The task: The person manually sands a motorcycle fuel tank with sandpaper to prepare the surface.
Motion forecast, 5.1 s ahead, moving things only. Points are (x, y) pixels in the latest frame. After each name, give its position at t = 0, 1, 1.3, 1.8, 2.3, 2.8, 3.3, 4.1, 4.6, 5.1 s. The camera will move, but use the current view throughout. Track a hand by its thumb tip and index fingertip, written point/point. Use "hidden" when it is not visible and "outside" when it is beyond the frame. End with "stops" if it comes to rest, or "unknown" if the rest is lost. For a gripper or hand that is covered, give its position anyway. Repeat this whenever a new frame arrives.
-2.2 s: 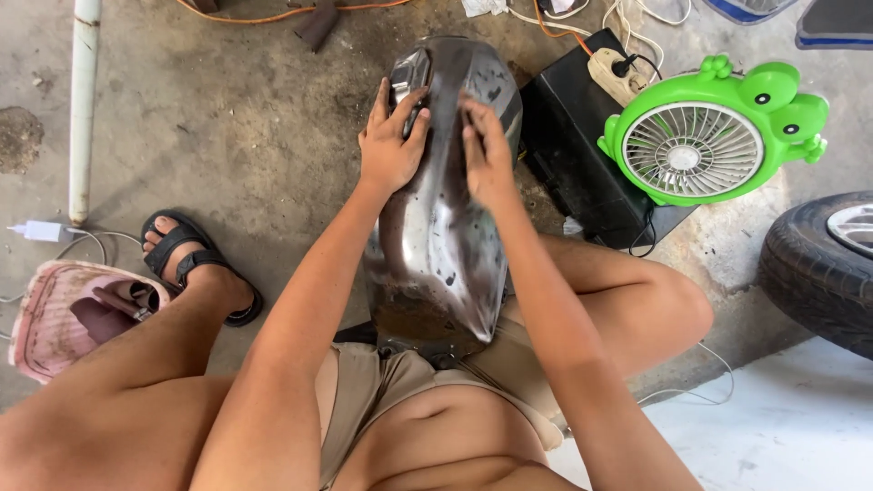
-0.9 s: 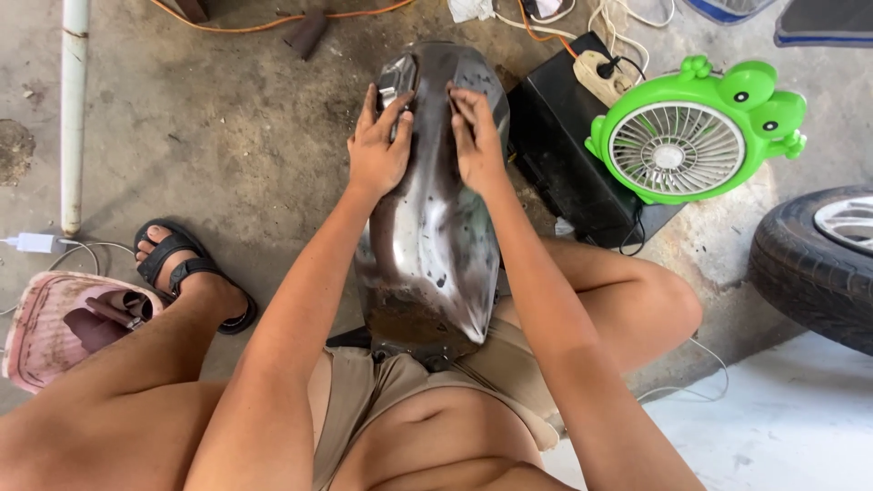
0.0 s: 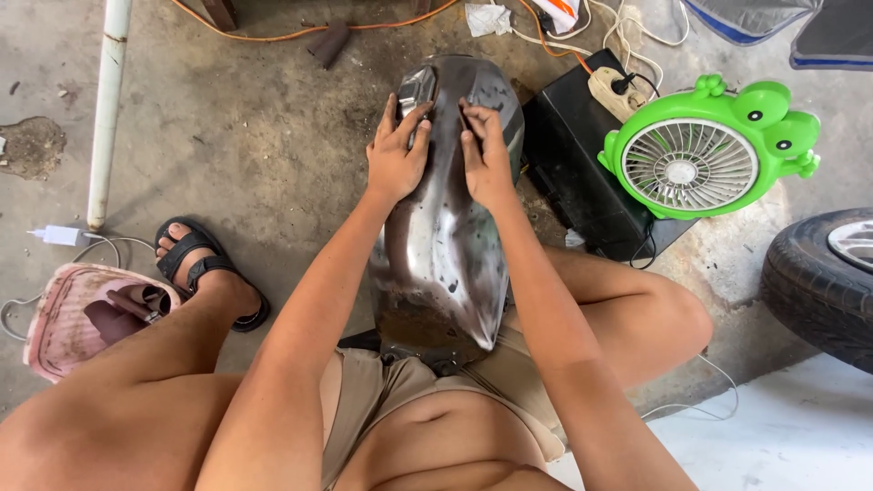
reddish-brown sandpaper piece: (468, 117) (440, 168) (463, 138) (487, 131) (515, 184) (496, 185) (497, 183) (474, 189) (478, 169) (549, 194)
left hand: (425, 119)/(431, 103) (424, 120)/(429, 103) (424, 120)/(430, 102) (425, 125)/(428, 108) (450, 154)/(429, 115) (454, 154)/(424, 114) (453, 153)/(425, 113) (466, 172)/(454, 179) (466, 171)/(449, 177) (461, 158)/(451, 150)
right hand: (468, 133)/(463, 119) (445, 173)/(435, 160) (463, 148)/(453, 138) (487, 133)/(485, 118) (522, 173)/(529, 155) (493, 176)/(510, 151) (497, 184)/(517, 142) (484, 202)/(489, 148) (503, 204)/(500, 184) (590, 182)/(593, 161)

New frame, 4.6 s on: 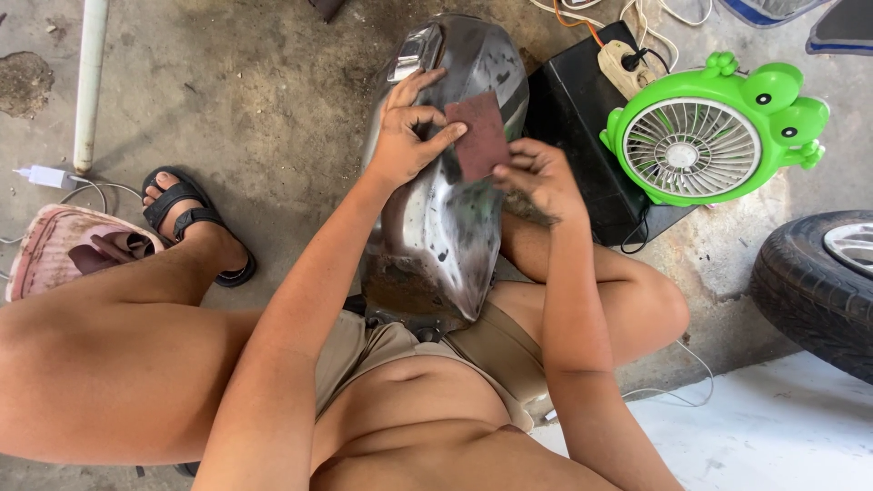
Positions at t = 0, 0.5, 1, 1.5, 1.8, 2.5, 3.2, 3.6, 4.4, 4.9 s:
reddish-brown sandpaper piece: (477, 135) (548, 164) (577, 191) (485, 186) (481, 173) (479, 154) (481, 133) (479, 133) (481, 118) (478, 130)
left hand: (465, 136)/(448, 140) (462, 120)/(452, 112) (462, 116)/(449, 110) (463, 114)/(450, 108) (466, 118)/(454, 112) (465, 119)/(451, 108) (461, 106)/(446, 98) (459, 103)/(446, 97) (451, 100)/(441, 93) (451, 99)/(442, 93)
right hand: (500, 174)/(499, 153) (590, 154)/(595, 132) (571, 153)/(566, 146) (479, 149)/(489, 156) (478, 139)/(493, 151) (479, 125)/(496, 136) (482, 110)/(490, 125) (478, 107)/(487, 126) (465, 93)/(487, 112) (464, 113)/(485, 132)

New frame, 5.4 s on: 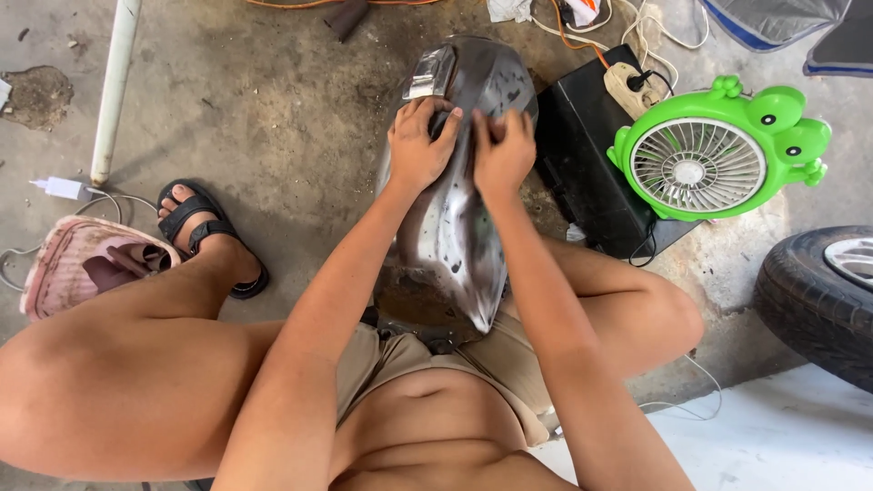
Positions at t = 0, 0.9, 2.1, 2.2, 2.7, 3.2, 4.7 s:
reddish-brown sandpaper piece: (494, 131) (494, 131) (480, 154) (479, 171) (481, 215) (487, 197) (477, 198)
left hand: (458, 112)/(454, 114) (452, 122)/(449, 120) (452, 129)/(446, 122) stops
right hand: (477, 110)/(496, 137) (475, 108)/(496, 137) (463, 129)/(482, 158) (459, 148)/(480, 177) (486, 176)/(491, 189) (482, 169)/(494, 174) (481, 168)/(490, 178)

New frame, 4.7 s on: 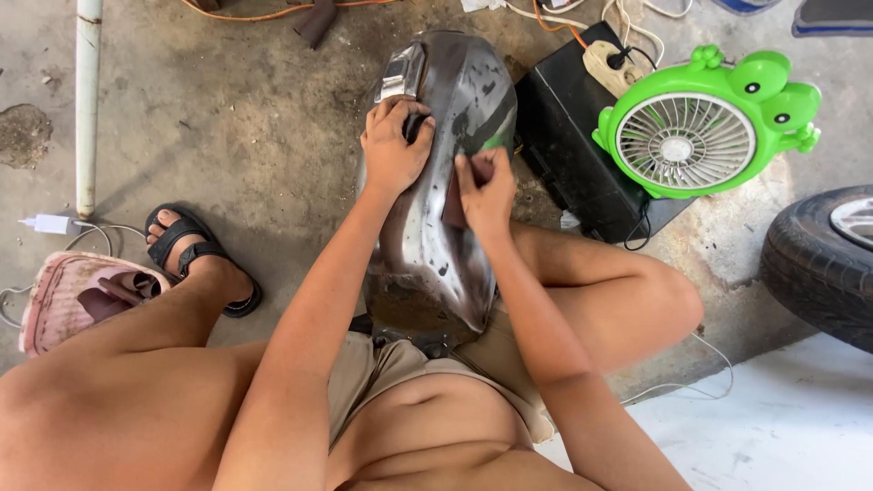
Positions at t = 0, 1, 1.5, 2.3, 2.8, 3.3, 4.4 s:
reddish-brown sandpaper piece: (464, 188) (451, 188) (452, 179) (437, 159) (442, 150) (416, 183) (421, 188)
left hand: (430, 125)/(429, 119) (426, 124)/(424, 117) (427, 123)/(423, 115) (424, 133)/(398, 106) (417, 130)/(393, 105) (407, 125)/(397, 93) (409, 123)/(399, 94)
right hand: (464, 158)/(475, 167) (447, 194)/(439, 173) (445, 185)/(442, 165) (424, 180)/(420, 160) (436, 172)/(427, 151) (416, 194)/(410, 174) (423, 198)/(414, 174)

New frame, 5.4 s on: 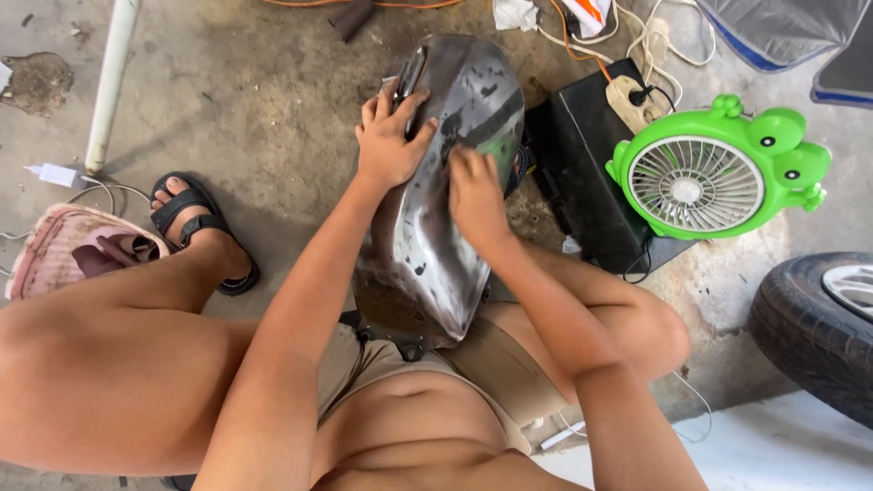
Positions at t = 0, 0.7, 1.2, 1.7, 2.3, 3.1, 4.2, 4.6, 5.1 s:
reddish-brown sandpaper piece: (460, 155) (460, 163) (441, 185) (451, 168) (479, 186) (474, 173) (469, 177) (471, 144) (474, 141)
right hand: (450, 175)/(446, 154) (451, 184)/(446, 161) (441, 195)/(436, 169) (446, 179)/(444, 153) (472, 168)/(475, 169) (454, 161)/(478, 163) (449, 151)/(479, 155) (447, 128)/(482, 130) (453, 123)/(485, 127)

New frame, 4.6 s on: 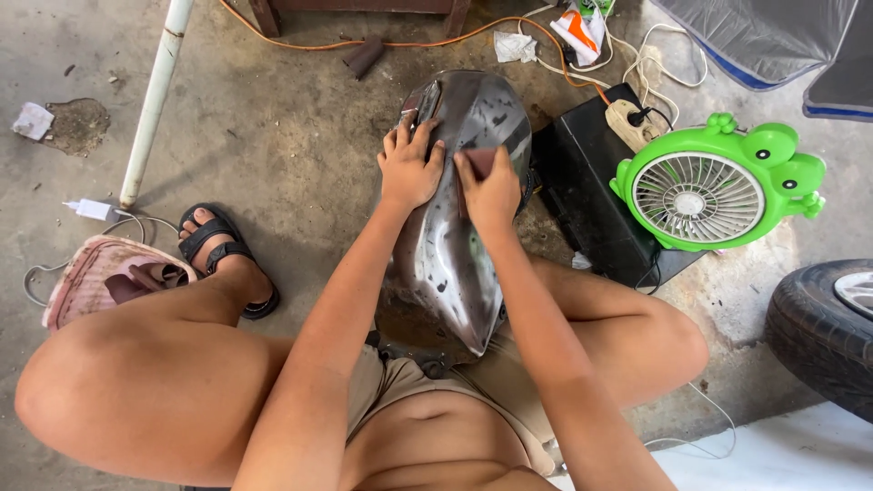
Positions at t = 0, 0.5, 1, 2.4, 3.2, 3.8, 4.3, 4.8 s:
reddish-brown sandpaper piece: (479, 169) (482, 167) (478, 164) (478, 172) (487, 187) (482, 162) (494, 159) (498, 150)
right hand: (456, 155)/(489, 156) (462, 151)/(491, 152) (456, 152)/(489, 150) (459, 160)/(485, 165) (464, 172)/(491, 180) (459, 151)/(486, 156) (471, 150)/(494, 161) (472, 141)/(501, 153)

